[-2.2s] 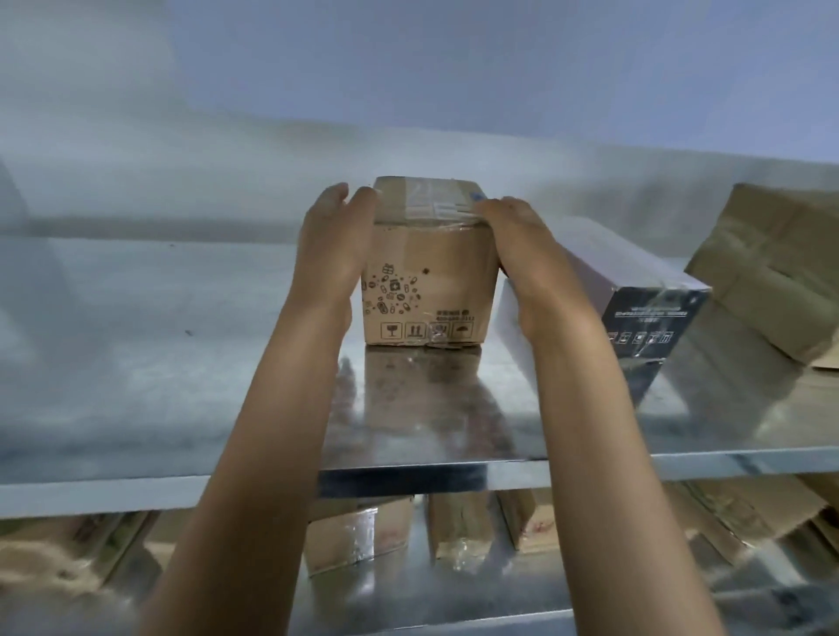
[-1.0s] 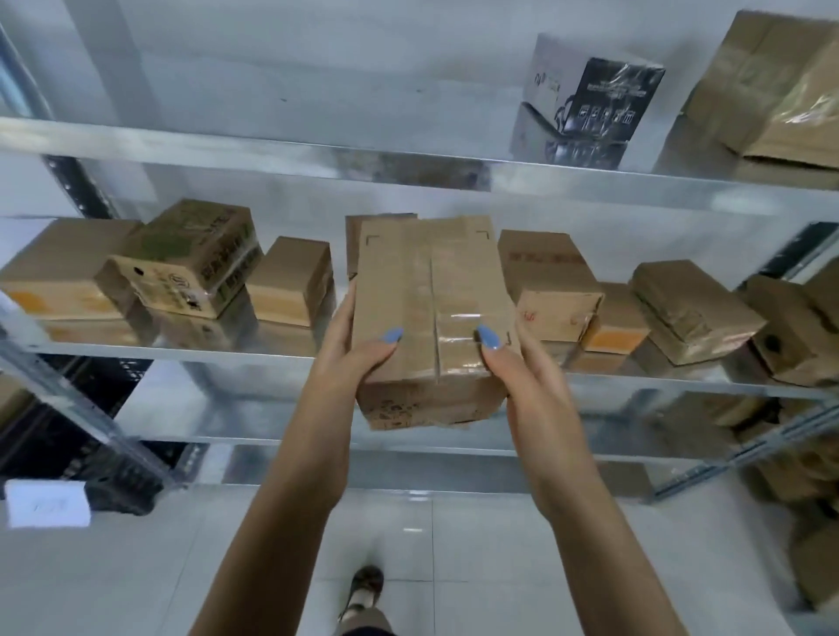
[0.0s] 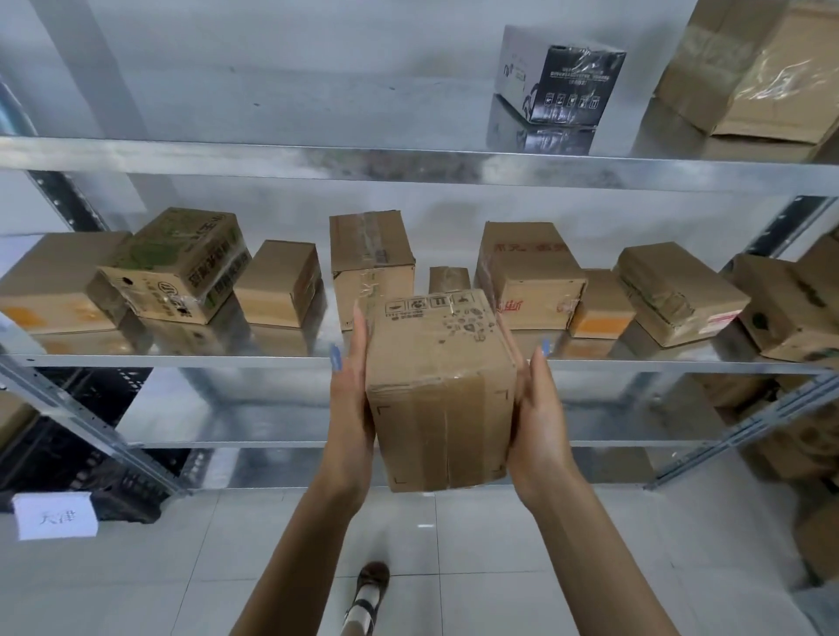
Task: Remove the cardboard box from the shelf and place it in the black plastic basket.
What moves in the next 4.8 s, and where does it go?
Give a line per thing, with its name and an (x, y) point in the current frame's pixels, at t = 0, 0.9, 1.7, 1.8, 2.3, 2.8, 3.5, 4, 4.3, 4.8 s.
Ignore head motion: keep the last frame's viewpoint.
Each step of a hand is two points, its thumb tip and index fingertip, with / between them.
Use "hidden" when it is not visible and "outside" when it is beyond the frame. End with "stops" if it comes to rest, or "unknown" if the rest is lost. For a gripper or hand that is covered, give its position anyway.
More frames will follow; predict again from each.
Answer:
small cardboard box with 85 89 label: (439, 391) (461, 393) (478, 393) (479, 390) (384, 400) (39, 445) outside outside outside outside
left hand: (355, 338)/(373, 303) (390, 336)/(447, 332) (464, 372)/(427, 323) (467, 374)/(431, 323) (327, 382)/(333, 340) outside outside outside outside outside
right hand: (536, 344)/(491, 318) (554, 348)/(510, 324) (537, 334)/(490, 334) (532, 335)/(491, 333) (428, 338)/(405, 331) (53, 369)/(76, 353) outside outside outside outside

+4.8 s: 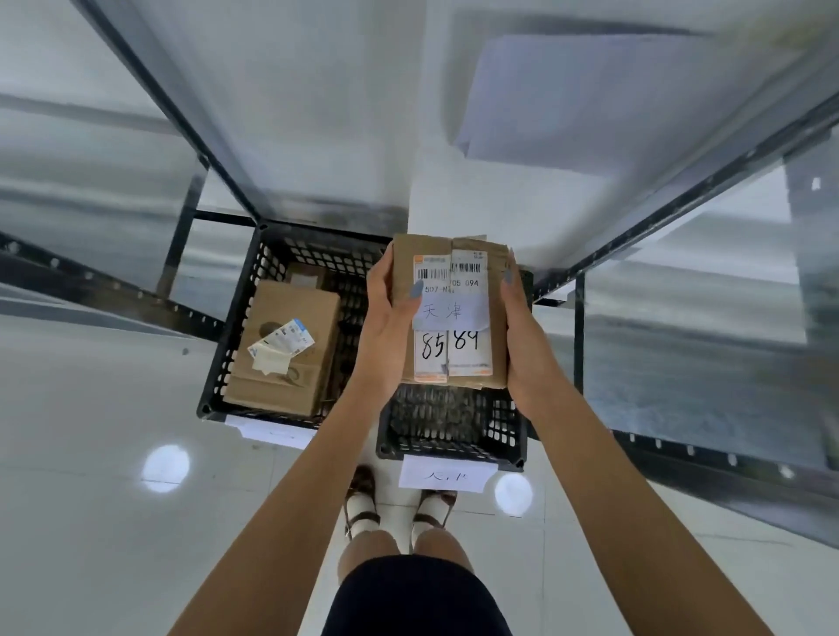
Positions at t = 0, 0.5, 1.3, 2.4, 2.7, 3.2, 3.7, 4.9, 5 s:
small cardboard box with 85 89 label: (450, 312) (431, 330) (436, 322) (431, 326) (431, 326) (431, 326) hidden hidden hidden
left hand: (420, 298)/(398, 256) (419, 308)/(411, 297) (426, 288)/(429, 289) (409, 341)/(413, 335) (420, 492)/(429, 470) unknown
right hand: (500, 270)/(480, 259) (455, 312)/(451, 302) (456, 299)/(441, 300) (441, 328)/(428, 324) (498, 429)/(477, 407) unknown

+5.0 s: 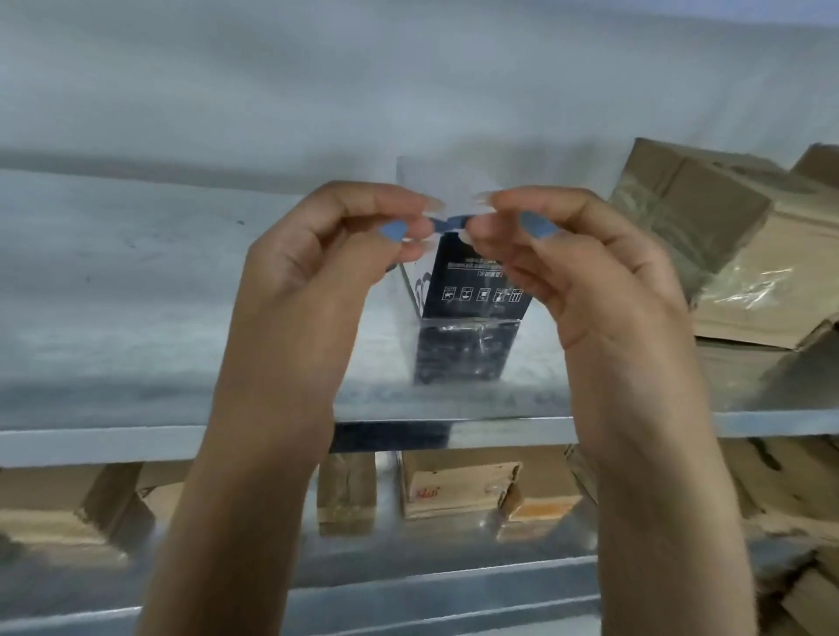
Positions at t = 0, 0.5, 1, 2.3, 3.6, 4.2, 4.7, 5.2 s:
white box with black ends: (461, 256) (464, 241) (506, 310) outside outside outside outside outside
left hand: (405, 239)/(434, 215) (455, 183)/(394, 190) (566, 334)/(530, 304) outside outside outside unknown
right hand: (526, 233)/(490, 203) (510, 201)/(508, 193) (622, 355)/(567, 339) outside outside outside outside unknown

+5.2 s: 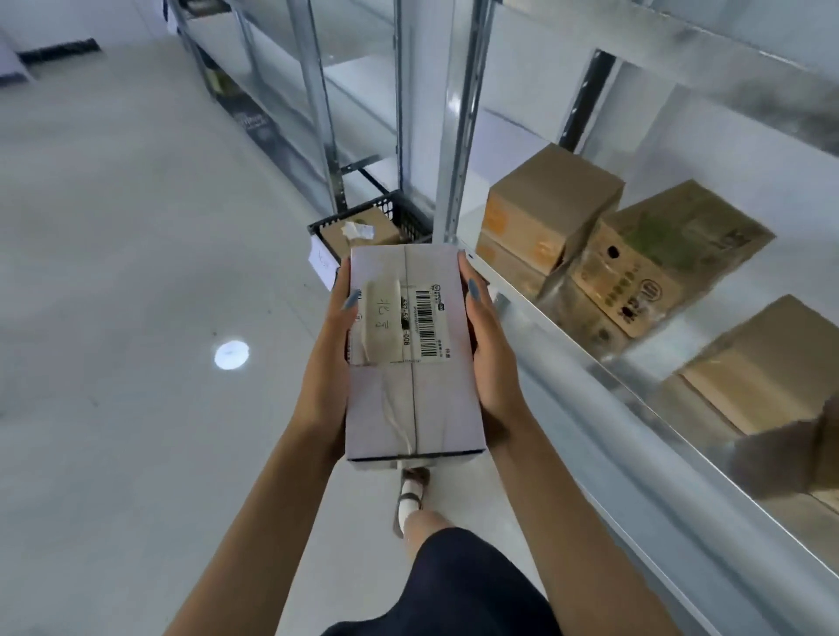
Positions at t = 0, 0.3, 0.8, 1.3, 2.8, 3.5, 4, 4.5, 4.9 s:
white box with black ends: (412, 354) (321, 181) (252, 72) (300, 59) (365, 236) (364, 241) (367, 246) (372, 244) (361, 239)
left hand: (372, 296)/(391, 263) (284, 135)/(293, 113) (234, 54)/(236, 29) (299, 50)/(306, 37) (369, 228)/(376, 222) (370, 231)/(375, 225) (368, 240)/(373, 232) (367, 249)/(376, 237) (362, 187)/(369, 189)
right hand: (456, 288)/(449, 256) (352, 140)/(353, 121) (267, 37)/(287, 47) (326, 53)/(342, 53) (377, 234)/(391, 239) (375, 240)/(389, 246) (374, 245)/(389, 248) (370, 239)/(381, 241) (368, 198)/(373, 198)

